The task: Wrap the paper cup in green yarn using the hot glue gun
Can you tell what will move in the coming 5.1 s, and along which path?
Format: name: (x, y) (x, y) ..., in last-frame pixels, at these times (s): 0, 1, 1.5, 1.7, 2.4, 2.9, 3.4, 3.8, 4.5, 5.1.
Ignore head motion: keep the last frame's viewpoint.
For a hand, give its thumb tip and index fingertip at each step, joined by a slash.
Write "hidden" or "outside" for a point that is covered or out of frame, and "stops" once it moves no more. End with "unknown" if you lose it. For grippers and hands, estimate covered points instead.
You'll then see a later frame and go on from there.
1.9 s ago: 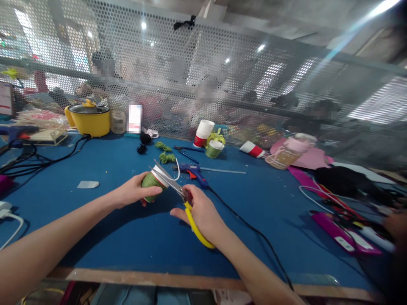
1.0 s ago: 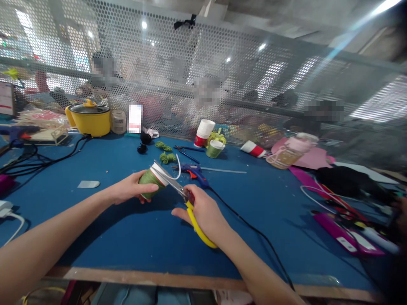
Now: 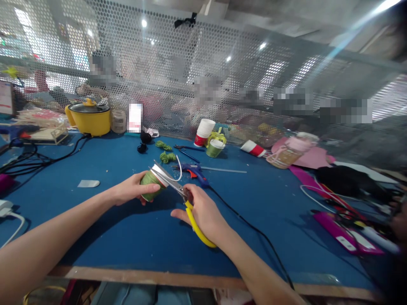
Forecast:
white paper cup rim strip: (181, 169) (173, 169) (172, 168) (171, 169) (171, 167) (167, 172) (170, 169) (167, 171) (170, 171) (173, 166)
left hand: (161, 186)/(161, 182) (162, 187)/(158, 179) (162, 189)/(157, 173) (161, 189)/(156, 171) (162, 189)/(159, 179) (158, 184)/(159, 176) (161, 186)/(159, 181) (157, 183)/(158, 173) (162, 187)/(159, 180) (162, 188)/(160, 182)

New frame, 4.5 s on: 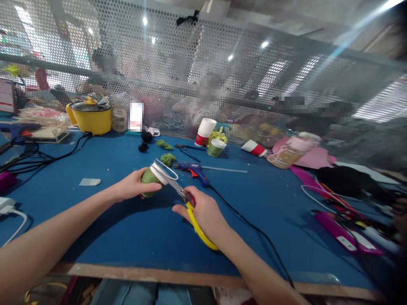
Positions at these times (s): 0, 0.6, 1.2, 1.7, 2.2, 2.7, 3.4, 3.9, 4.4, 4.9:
paper cup wrapped in green yarn: (154, 180) (154, 182) (151, 180) (153, 182) (152, 182) (154, 181) (150, 173) (141, 162) (143, 164) (144, 164)
scissors with yellow and red handles: (188, 202) (187, 201) (186, 202) (185, 202) (185, 202) (186, 203) (198, 194) (212, 205) (211, 203) (205, 191)
white paper cup rim strip: (171, 169) (174, 165) (167, 171) (170, 171) (160, 171) (166, 173) (175, 184) stops
left hand: (163, 185)/(160, 178) (163, 187)/(161, 181) (157, 182)/(160, 175) (163, 190)/(161, 183) (160, 187)/(161, 178) (162, 191)/(161, 180) (150, 192)/(158, 168) (145, 166)/(146, 157) (148, 170)/(148, 160) (149, 171)/(148, 161)
right hand: (173, 207)/(183, 197) (173, 208)/(182, 193) (173, 206)/(183, 197) (171, 209)/(182, 196) (171, 209)/(181, 197) (171, 208)/(181, 198) (190, 200)/(194, 191) (213, 210)/(211, 199) (210, 198)/(210, 191) (202, 175)/(204, 177)

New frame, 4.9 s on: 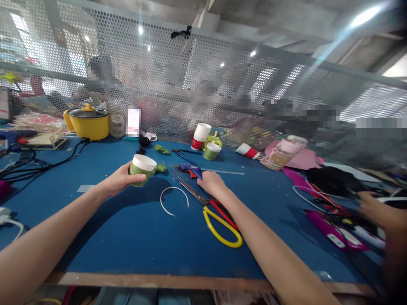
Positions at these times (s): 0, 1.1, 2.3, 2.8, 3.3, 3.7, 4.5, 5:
paper cup wrapped in green yarn: (142, 169) (142, 172) (143, 171) (150, 177) (157, 186) (164, 179) (177, 167) (164, 193)
left hand: (147, 176)/(146, 167) (147, 176)/(148, 167) (147, 176)/(148, 167) (155, 189)/(154, 170) (163, 205)/(161, 175) (152, 179)/(149, 181) (156, 191)/(154, 194) (129, 157)/(130, 156)
right hand: (198, 179)/(201, 181) (193, 188)/(195, 186) unknown

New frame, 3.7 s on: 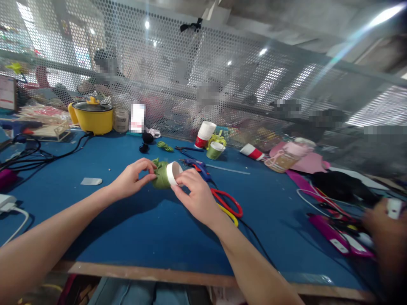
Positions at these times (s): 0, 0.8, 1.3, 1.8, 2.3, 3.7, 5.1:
paper cup wrapped in green yarn: (167, 175) (181, 164) (168, 189) (181, 163) (161, 178) (163, 175) (159, 176)
loose bundle of green yarn: (158, 164) (157, 166) (161, 165) (147, 171) (148, 173) (148, 195) (146, 196)
left hand: (155, 174)/(153, 177) (159, 186)/(156, 190) (133, 152)/(133, 151) (140, 154)/(138, 152) (161, 192)/(163, 168) (162, 179)/(159, 165) (162, 182)/(159, 165)
right hand: (174, 183)/(176, 190) (191, 165)/(191, 168) (179, 187)/(182, 191) (184, 172)/(184, 177) (172, 185)/(171, 184) (178, 173)/(176, 174) (199, 191)/(200, 191)

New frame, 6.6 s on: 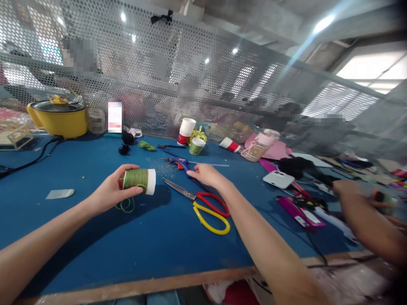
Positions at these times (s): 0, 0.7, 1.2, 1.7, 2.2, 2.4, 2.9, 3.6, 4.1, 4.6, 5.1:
paper cup wrapped in green yarn: (139, 181) (140, 180) (135, 176) (133, 174) (134, 174) (134, 175) (136, 177) (139, 179) (137, 176) stops
blue hot glue gun: (181, 164) (178, 157) (181, 166) (174, 176) (176, 176) (174, 179) (177, 174) (177, 173) (177, 175) (175, 178) (177, 175)
left hand: (142, 188)/(139, 169) (142, 187)/(140, 169) (137, 176)/(134, 167) (136, 175)/(132, 165) (136, 178)/(133, 165) (136, 177)/(133, 165) (137, 185)/(135, 167) (137, 190)/(140, 168) (138, 186)/(136, 166) (137, 180)/(133, 166) (137, 186)/(135, 166)
right hand: (191, 173)/(195, 175) (178, 160)/(180, 166) (171, 177)/(174, 181) (170, 184)/(172, 191) (172, 184)/(172, 186) (170, 186)/(174, 190) (173, 182)/(174, 185) (174, 180)/(175, 182) (173, 181)/(175, 186) (173, 185)/(176, 192) (174, 182)/(176, 186)

